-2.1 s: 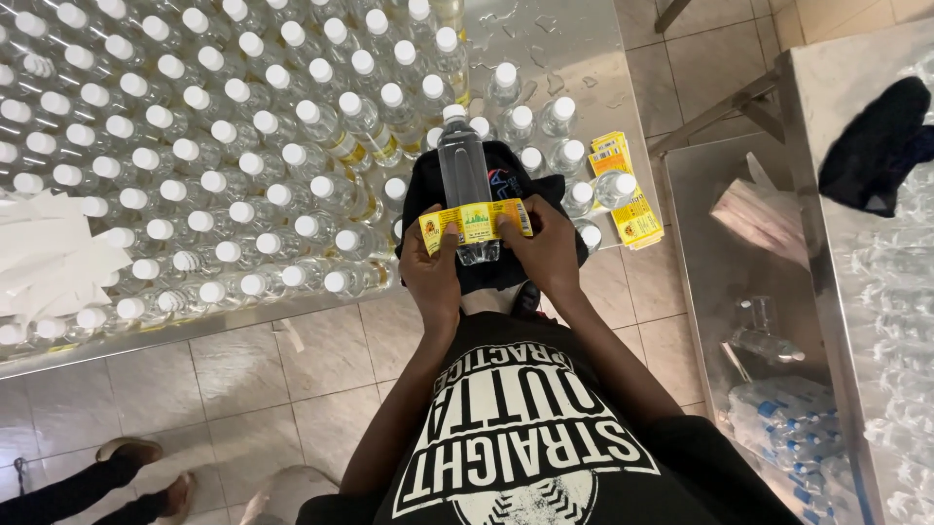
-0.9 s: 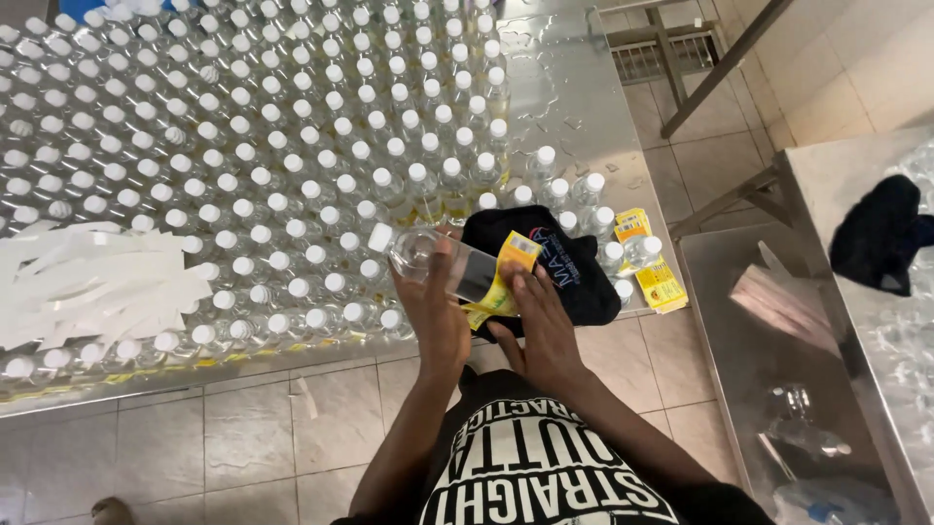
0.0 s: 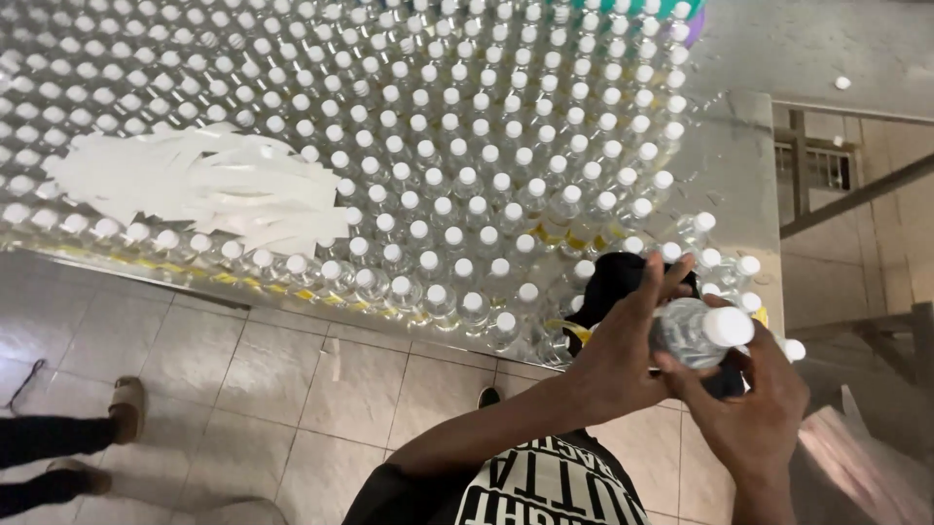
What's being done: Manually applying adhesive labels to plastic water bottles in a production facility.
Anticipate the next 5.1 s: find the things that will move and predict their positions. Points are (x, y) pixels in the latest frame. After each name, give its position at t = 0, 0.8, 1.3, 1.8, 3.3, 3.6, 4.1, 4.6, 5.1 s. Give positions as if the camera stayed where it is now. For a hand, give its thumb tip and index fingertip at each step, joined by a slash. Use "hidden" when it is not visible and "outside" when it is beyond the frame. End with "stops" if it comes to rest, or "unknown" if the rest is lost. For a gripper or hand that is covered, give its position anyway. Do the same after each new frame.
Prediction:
clear plastic water bottle with white cap: (695, 334) (862, 298) outside (680, 181) (656, 196) stops
yellow adhesive label: hidden (749, 312) (817, 235) hidden hidden hidden hidden hidden hidden
yellow adhesive label: (765, 384) (765, 384) (765, 384) (765, 384) (812, 354) (658, 355) (657, 355) (703, 367) (728, 365)
white label backing paper: hidden hidden hidden hidden (813, 353) (659, 355) (658, 355) (704, 367) (729, 366)
left hand: (706, 373)/(659, 270) (758, 323)/(765, 271) (759, 295)/(723, 257) (631, 319)/(605, 281) (648, 362)/(650, 322) (615, 311)/(621, 292) (624, 334)/(619, 316) (701, 350)/(704, 339) (710, 328)/(711, 307)
right hand: (667, 354)/(718, 305) (841, 333)/(887, 301) (901, 238)/outside (660, 197)/(674, 163) (831, 414)/(862, 402) (701, 414)/(719, 399) (681, 373)/(700, 356) (710, 360)/(725, 334) (781, 353)/(779, 353)

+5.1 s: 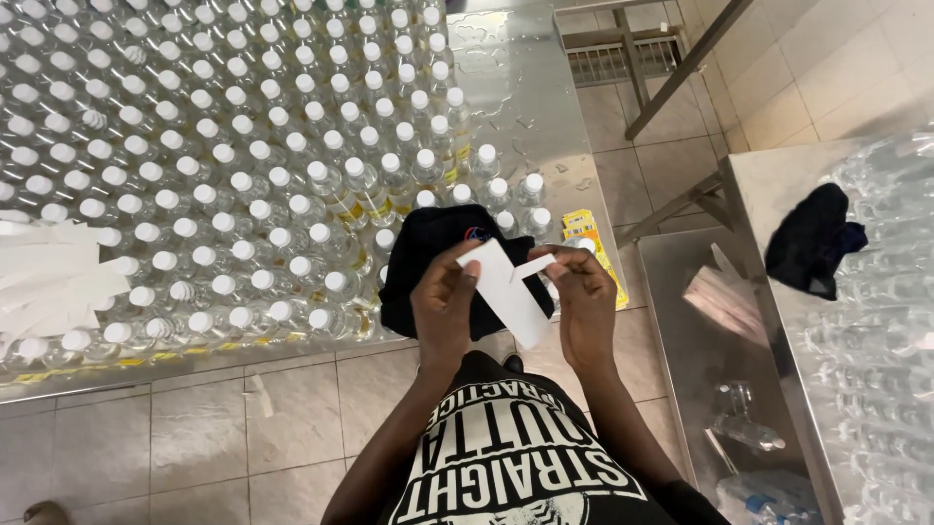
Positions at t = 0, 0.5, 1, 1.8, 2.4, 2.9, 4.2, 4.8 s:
yellow adhesive label: (506, 293) (498, 277) (517, 259) (434, 268) (490, 266) (399, 306) (369, 314) (372, 308)
white label backing paper: (506, 293) (494, 292) (507, 271) (261, 276) outside hidden hidden hidden
clear plastic water bottle with white cap: (581, 248) (581, 248) (581, 248) (581, 248) (581, 248) (581, 248) (609, 246) (454, 258)
left hand: (471, 266)/(471, 246) (486, 257)/(451, 213) (441, 285)/(471, 263) (165, 280)/(190, 255) outside (375, 299)/(395, 284) (341, 318)/(350, 308) (335, 313)/(347, 304)
right hand: (550, 265)/(548, 265) (545, 267)/(557, 239) (545, 260)/(563, 250) (490, 284)/(503, 253) (513, 284)/(522, 270) (458, 345)/(438, 359) (596, 260)/(657, 215) (431, 237)/(470, 206)

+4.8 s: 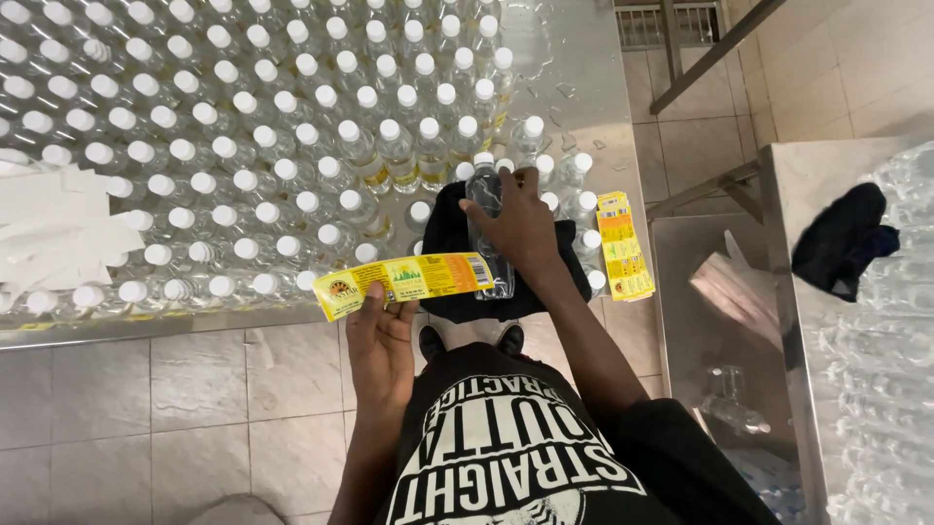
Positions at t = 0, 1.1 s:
yellow adhesive label: (404, 280) (436, 270)
left hand: (369, 284)/(379, 274) (405, 273)/(413, 265)
right hand: (461, 204)/(503, 173) (555, 249)/(548, 244)

